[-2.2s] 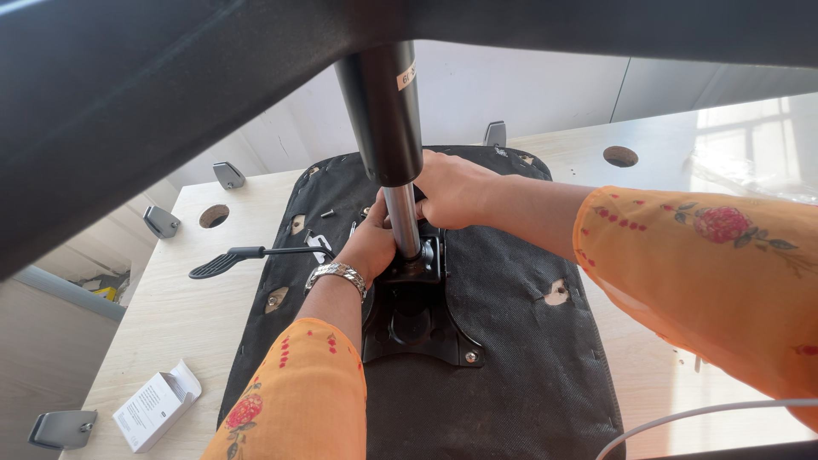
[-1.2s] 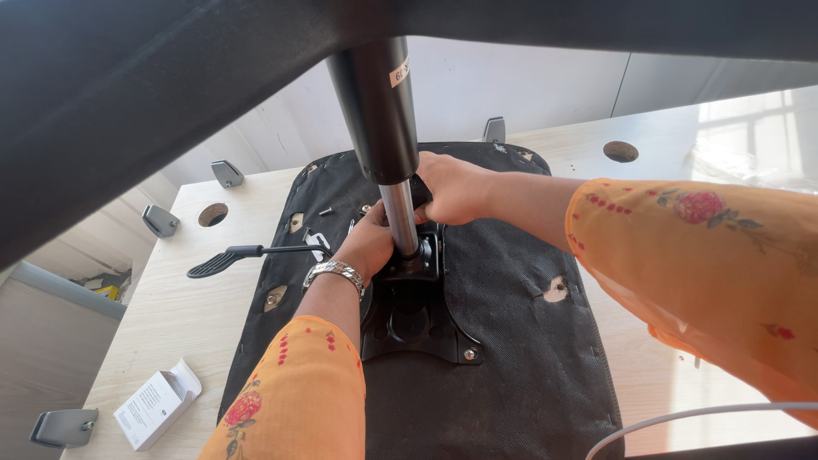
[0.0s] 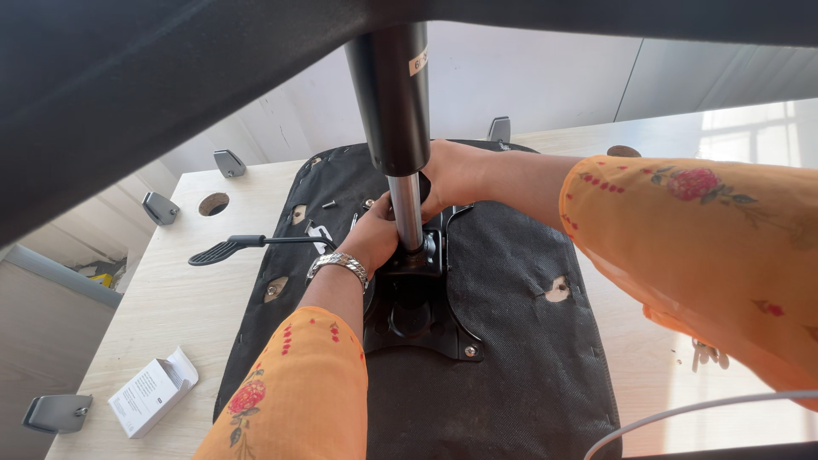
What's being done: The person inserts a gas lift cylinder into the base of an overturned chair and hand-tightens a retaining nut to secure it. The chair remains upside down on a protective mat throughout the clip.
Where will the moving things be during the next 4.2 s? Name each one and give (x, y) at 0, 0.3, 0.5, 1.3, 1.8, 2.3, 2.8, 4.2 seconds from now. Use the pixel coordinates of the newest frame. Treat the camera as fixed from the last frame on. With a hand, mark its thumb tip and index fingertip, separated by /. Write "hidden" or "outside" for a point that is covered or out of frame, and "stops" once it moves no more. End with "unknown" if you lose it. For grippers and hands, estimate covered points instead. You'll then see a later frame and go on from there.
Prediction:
black round tension knob: (413, 190) (409, 192) (409, 192) (409, 193) (400, 201) (412, 187) (410, 193) (402, 196)
left hand: (414, 220)/(404, 189) (409, 222)/(399, 187) (403, 224)/(399, 183) (403, 223)/(397, 173) (400, 225)/(392, 183) (402, 223)/(401, 182) (397, 226)/(393, 185) (404, 220)/(410, 201)
right hand: (417, 230)/(407, 186) (419, 222)/(433, 196) (417, 219)/(426, 189) (405, 219)/(412, 187) (377, 188)/(410, 200) (415, 215)/(405, 187) (406, 206)/(407, 182) (380, 183)/(399, 183)

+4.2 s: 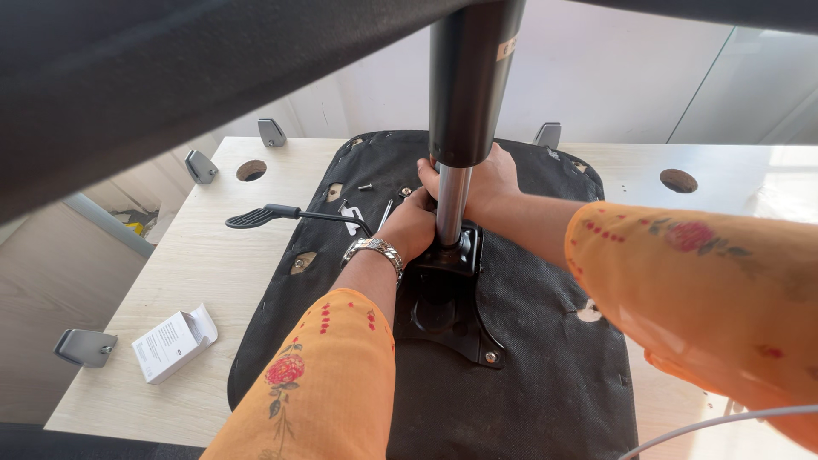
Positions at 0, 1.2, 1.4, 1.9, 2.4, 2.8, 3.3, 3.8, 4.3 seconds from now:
black round tension knob: (441, 189) (443, 182) (446, 186) (445, 181) (450, 183) (454, 176) (450, 183) (454, 177) (453, 175)
left hand: (438, 214)/(446, 195) (437, 214)/(435, 188) (436, 210)/(435, 180) (434, 219)/(430, 168) (440, 215)/(432, 171) (437, 217)/(425, 170) (437, 218)/(424, 167) (441, 214)/(426, 169) (438, 218)/(429, 173)
right hand: (421, 173)/(439, 175) (447, 215)/(434, 166) (448, 216)/(457, 177) (441, 210)/(441, 181) (432, 213)/(449, 171) (449, 214)/(448, 144) (426, 211)/(452, 146) (440, 206)/(444, 141) (426, 201)/(456, 141)

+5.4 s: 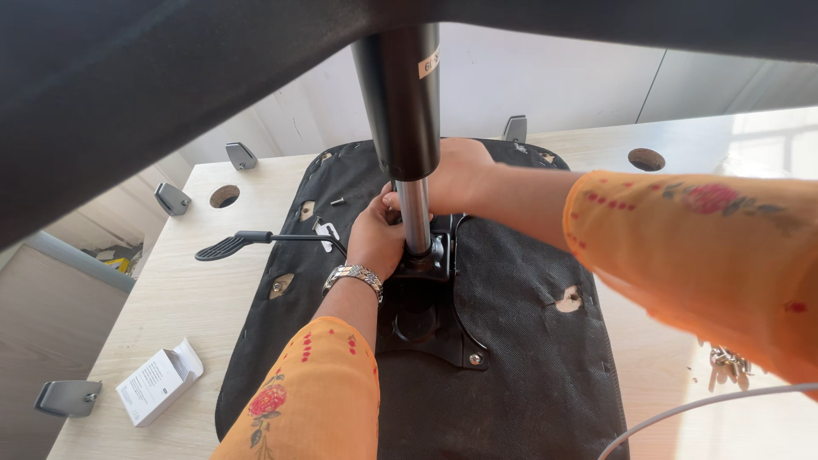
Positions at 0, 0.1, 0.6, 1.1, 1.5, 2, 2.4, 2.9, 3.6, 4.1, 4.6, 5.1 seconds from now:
right hand: (388, 205)/(404, 198) (391, 214)/(392, 192) (391, 207)/(406, 193) (401, 210)/(401, 179) (397, 214)/(404, 184) (389, 215)/(406, 156) (399, 218)/(394, 186) (387, 208)/(403, 182) (397, 218)/(410, 196) (386, 210)/(409, 178) (401, 218)/(389, 178) (385, 202)/(410, 187)

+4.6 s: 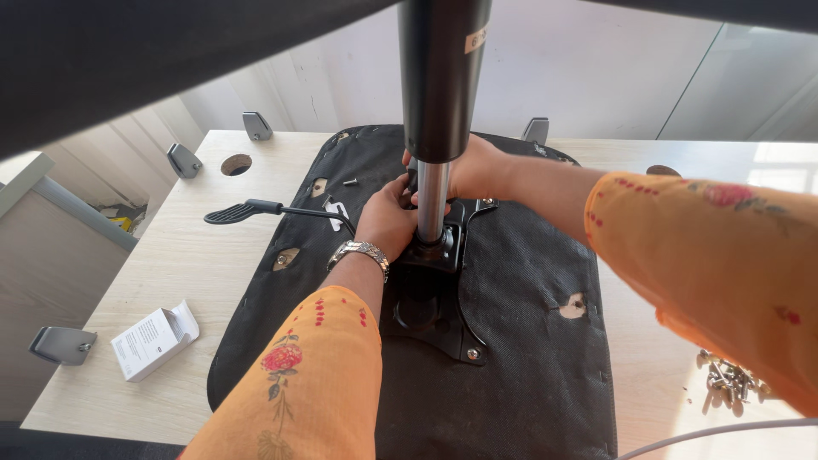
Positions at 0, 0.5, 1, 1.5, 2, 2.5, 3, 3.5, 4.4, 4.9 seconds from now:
left hand: (441, 205)/(419, 175) (428, 207)/(405, 175) (439, 209)/(410, 178) (432, 206)/(417, 184) (435, 207)/(416, 192) (441, 208)/(413, 195) (435, 205)/(417, 188) (444, 210)/(414, 186) (446, 208)/(404, 174) (432, 204)/(414, 188)
right hand: (415, 206)/(407, 165) (400, 188)/(427, 176) (410, 199)/(411, 162) (398, 174)/(421, 156) (404, 179)/(415, 171) (397, 181)/(416, 163) (403, 173)/(414, 166) (401, 180)/(410, 159) (397, 164)/(409, 154) (403, 179)/(416, 164)

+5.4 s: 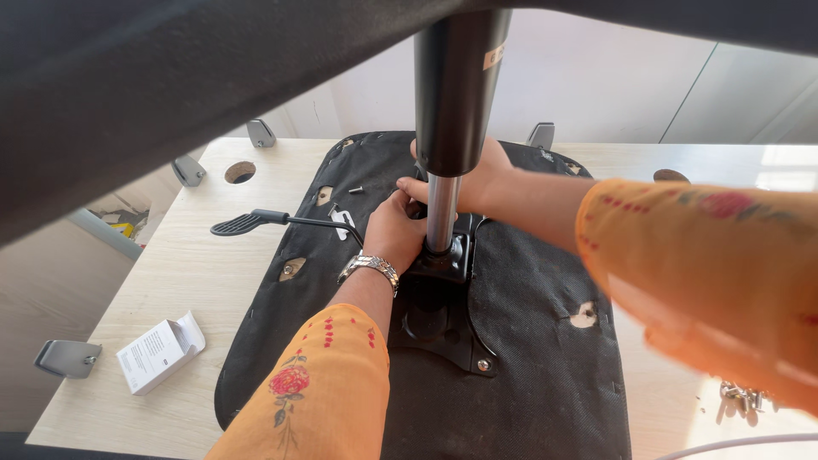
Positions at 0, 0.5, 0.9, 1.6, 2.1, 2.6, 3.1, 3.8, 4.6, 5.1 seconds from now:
right hand: (406, 186)/(427, 163) (411, 196)/(424, 170) (411, 185)/(441, 193) (419, 206)/(432, 185) (412, 190)/(425, 171) (413, 191)/(416, 170) (408, 185)/(420, 162) (415, 200)/(429, 180) (412, 196)/(418, 170) (415, 192)/(424, 176)

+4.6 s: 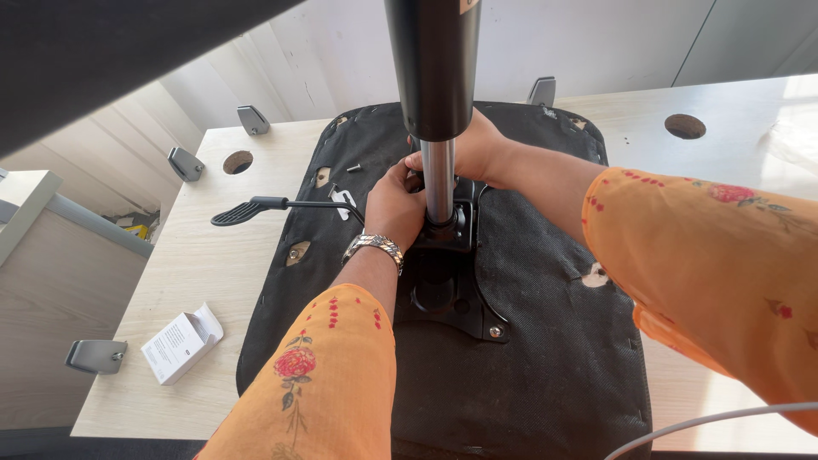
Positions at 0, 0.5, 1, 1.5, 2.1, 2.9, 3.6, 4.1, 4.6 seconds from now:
right hand: (406, 166)/(411, 138) (409, 162)/(419, 144) (413, 170)/(415, 151) (404, 169)/(422, 142) (409, 169)/(417, 146) (413, 166)/(406, 137) (403, 164)/(419, 149) (413, 166)/(408, 136) (406, 159)/(425, 156)

